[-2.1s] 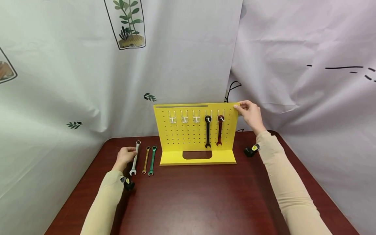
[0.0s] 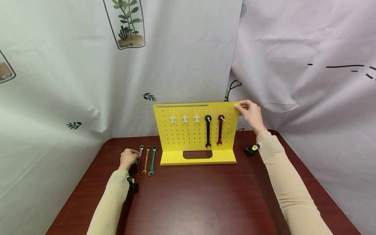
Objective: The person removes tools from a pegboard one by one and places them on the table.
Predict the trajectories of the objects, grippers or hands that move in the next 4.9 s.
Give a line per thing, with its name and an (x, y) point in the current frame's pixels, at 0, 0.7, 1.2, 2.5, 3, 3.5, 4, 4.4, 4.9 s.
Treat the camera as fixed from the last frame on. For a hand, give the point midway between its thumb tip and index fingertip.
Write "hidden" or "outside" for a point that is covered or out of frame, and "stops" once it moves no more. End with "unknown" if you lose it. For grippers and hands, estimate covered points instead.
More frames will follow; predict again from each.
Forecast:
left hand: (134, 156) (135, 149) (146, 141) (191, 132) (198, 130) (201, 131) (206, 130) stops

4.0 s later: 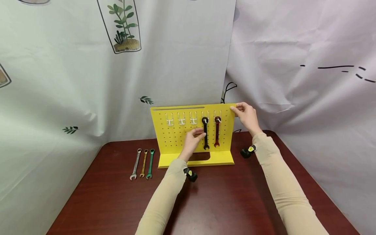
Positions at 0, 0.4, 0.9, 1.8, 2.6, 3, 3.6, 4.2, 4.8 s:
black wrench: (206, 133) (206, 137) (206, 138) (204, 141) (204, 142) (202, 141) (202, 137) (191, 138) (169, 137)
left hand: (203, 131) (205, 132) (204, 133) (203, 135) (203, 136) (202, 135) (201, 131) (190, 131) (164, 129)

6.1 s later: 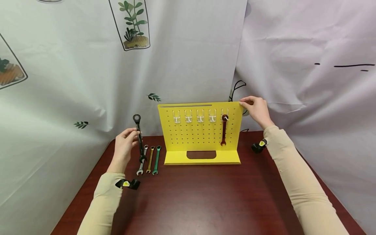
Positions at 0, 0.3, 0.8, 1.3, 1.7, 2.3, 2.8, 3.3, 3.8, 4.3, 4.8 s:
black wrench: (140, 138) (137, 141) (132, 148) (131, 154) (131, 159) stops
left hand: (134, 131) (132, 134) (127, 141) (127, 148) (128, 153) (130, 155) stops

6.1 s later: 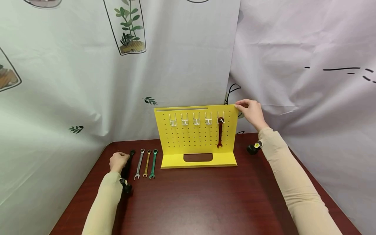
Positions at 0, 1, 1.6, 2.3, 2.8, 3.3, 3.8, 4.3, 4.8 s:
left hand: (122, 159) (142, 142) (161, 138) (180, 138) (189, 135) (198, 134) (207, 135) (215, 132) (220, 133)

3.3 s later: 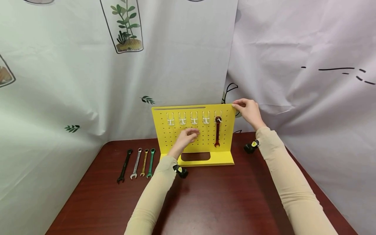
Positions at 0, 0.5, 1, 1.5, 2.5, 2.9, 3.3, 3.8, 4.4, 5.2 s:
dark red wrench: (217, 132) (217, 132) (217, 132) (220, 132) (218, 135) (220, 136) (220, 137) (220, 140) (204, 137) (177, 127)
left hand: (196, 133) (205, 134) (212, 131) (217, 132) (219, 132) (220, 134) (221, 135) (219, 138) (204, 135) (175, 125)

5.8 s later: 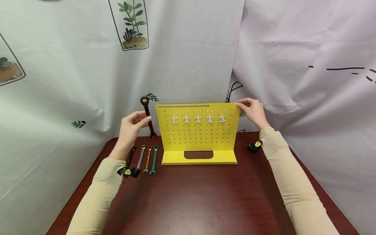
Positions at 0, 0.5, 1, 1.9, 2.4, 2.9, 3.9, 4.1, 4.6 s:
dark red wrench: (149, 117) (127, 117) (115, 122) (112, 137) (115, 145) (117, 154) (118, 160) stops
left hand: (145, 115) (122, 114) (109, 116) (107, 132) (110, 140) (113, 150) (112, 155) stops

